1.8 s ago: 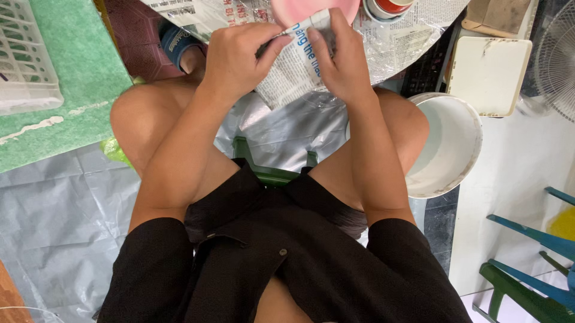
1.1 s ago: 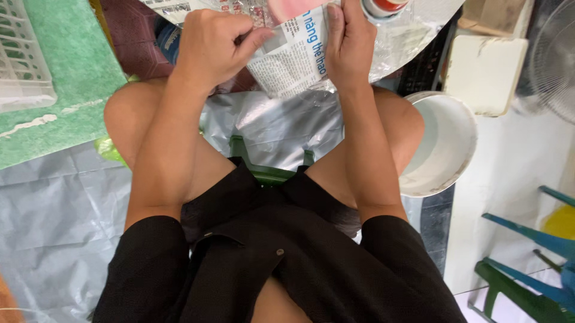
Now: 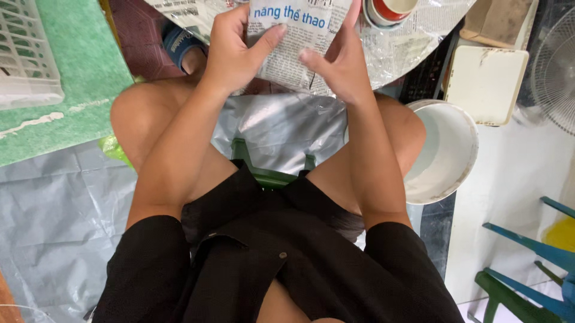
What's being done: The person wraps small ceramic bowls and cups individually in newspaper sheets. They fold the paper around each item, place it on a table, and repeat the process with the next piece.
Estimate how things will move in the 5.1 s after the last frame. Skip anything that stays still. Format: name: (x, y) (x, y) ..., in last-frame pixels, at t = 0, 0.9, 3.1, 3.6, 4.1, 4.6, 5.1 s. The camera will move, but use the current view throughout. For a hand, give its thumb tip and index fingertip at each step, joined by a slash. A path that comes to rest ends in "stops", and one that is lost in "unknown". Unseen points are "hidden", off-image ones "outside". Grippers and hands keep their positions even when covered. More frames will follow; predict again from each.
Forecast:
newspaper sheet with blue sports headline: (292, 40) (298, 51) hidden hidden hidden hidden hidden
left hand: (283, 31)/(281, 21) (250, 45)/(275, 36) unknown
right hand: (307, 44)/(317, 17) (317, 39)/(320, 23) (176, 178)/(146, 156) (174, 176)/(144, 153) (168, 173)/(139, 148) (184, 154)/(160, 126) (243, 98)/(234, 59)

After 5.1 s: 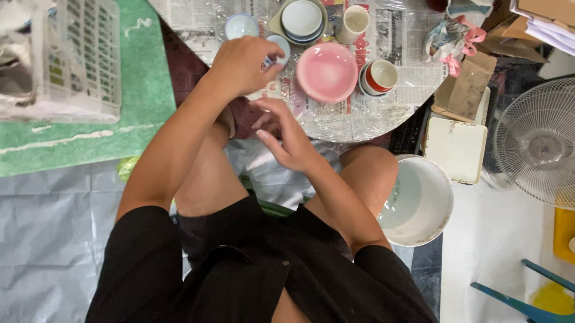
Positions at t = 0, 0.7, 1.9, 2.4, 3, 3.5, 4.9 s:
newspaper sheet with photos and red-and-blue advert: hidden hidden hidden hidden outside (305, 98) (295, 98)
left hand: (279, 68)/(278, 55) outside unknown
right hand: (262, 134)/(261, 104) (285, 132)/(287, 104) (286, 132)/(287, 104) (282, 131)/(286, 101) (327, 90)/(350, 61) (308, 111)/(313, 87) (301, 117)/(300, 105)

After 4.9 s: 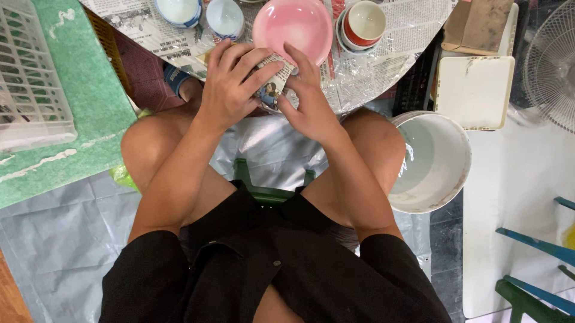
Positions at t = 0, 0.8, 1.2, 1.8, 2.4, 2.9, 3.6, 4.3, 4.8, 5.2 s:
newspaper sheet with photos and red-and-blue advert: (268, 79) (268, 63) (270, 71) (272, 85) (268, 50) (299, 119) (284, 74) (276, 110) (288, 81) (267, 74)
left hand: (266, 89)/(279, 63) (261, 78)/(246, 27) (251, 81)/(245, 50) (264, 85)/(271, 71) (243, 54)/(244, 44) (278, 104)/(282, 91) (260, 68)/(264, 57) (269, 73)/(280, 67) (257, 102)/(216, 11) (211, 21)/(211, 36)
right hand: (280, 99)/(276, 85) (314, 71)/(311, 69) (315, 61)/(334, 47) (294, 99)/(294, 87) outside outside outside (290, 94)/(292, 66) (336, 51)/(335, 45) (326, 54)/(325, 59)

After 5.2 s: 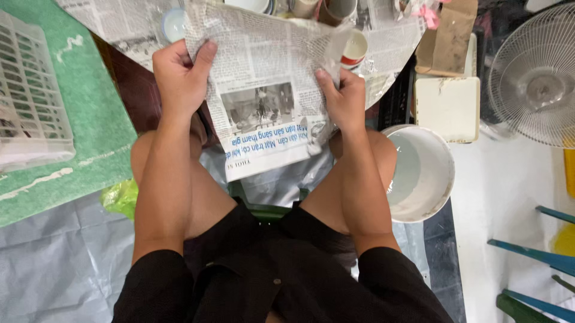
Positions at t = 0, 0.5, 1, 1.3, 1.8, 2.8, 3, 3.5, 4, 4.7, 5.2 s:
newspaper sheet with photos and red-and-blue advert: (265, 90) (275, 93) (285, 103) (273, 72) (251, 63) (244, 60) (251, 67) (276, 88) (274, 88) (279, 81) (278, 73)
left hand: (213, 43)/(212, 56) (232, 54)/(231, 58) (249, 71)/(246, 68) (234, 51)/(229, 56) (190, 25)/(185, 42) unknown
right hand: (319, 71)/(319, 75) (341, 55)/(335, 54) (350, 50)/(352, 46) (333, 63)/(345, 44) (299, 77)/(309, 54) (300, 79)/(303, 76) (313, 67)/(315, 47) (332, 64)/(333, 58) (330, 70)/(328, 71) (345, 65)/(339, 64) (365, 45)/(361, 40)

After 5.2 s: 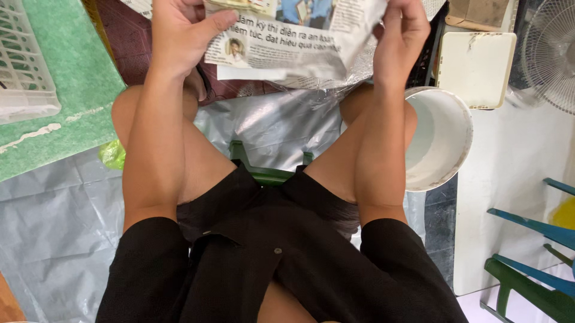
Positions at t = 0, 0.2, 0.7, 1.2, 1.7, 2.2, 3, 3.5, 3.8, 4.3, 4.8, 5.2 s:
newspaper sheet with photos and red-and-blue advert: (287, 34) (285, 28) (281, 21) (280, 19) (291, 18) (271, 55) (287, 61) (278, 57) (286, 76) (271, 100) (267, 104) (278, 87)
left hand: (234, 15)/(228, 1) (226, 9)/outside outside outside (218, 1)/(217, 2) unknown
right hand: (391, 6)/outside (383, 9)/outside (339, 20)/(347, 2) (344, 24)/(364, 0) (357, 16)/outside (317, 51)/(328, 23) (346, 14)/(342, 16) (342, 35)/outside (293, 92)/(298, 62) (326, 73)/(331, 61) (308, 73)/(307, 62) (331, 49)/(333, 40)

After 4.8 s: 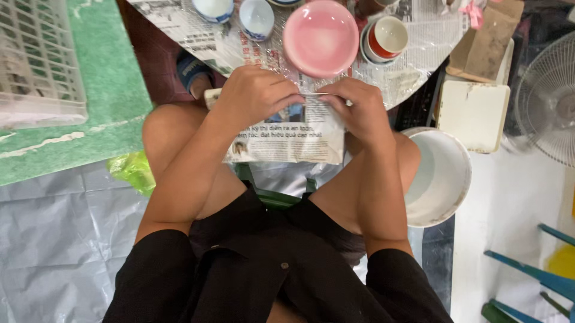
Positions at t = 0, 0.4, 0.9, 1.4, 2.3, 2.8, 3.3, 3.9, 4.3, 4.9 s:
newspaper sheet with photos and red-and-blue advert: (283, 126) (293, 112) (291, 118) (275, 86) (308, 83) (304, 88) (308, 81) (302, 76) (300, 90) (319, 88)
left hand: (304, 102)/(289, 94) (265, 74)/(239, 68) (301, 90)/(293, 84) (262, 49)/(259, 46) (279, 72)/(281, 59) (256, 66)/(277, 68) (274, 53)/(276, 52) (266, 42)/(267, 43) (290, 70)/(287, 64) (287, 68)/(274, 69)
right hand: (322, 101)/(322, 92) (343, 82)/(346, 74) (321, 92)/(323, 81) (321, 80)/(321, 77) (328, 76)/(325, 73) (350, 67)/(337, 57) (335, 67)/(337, 55) (336, 62)/(331, 59) (325, 72)/(324, 64) (361, 54)/(355, 53)

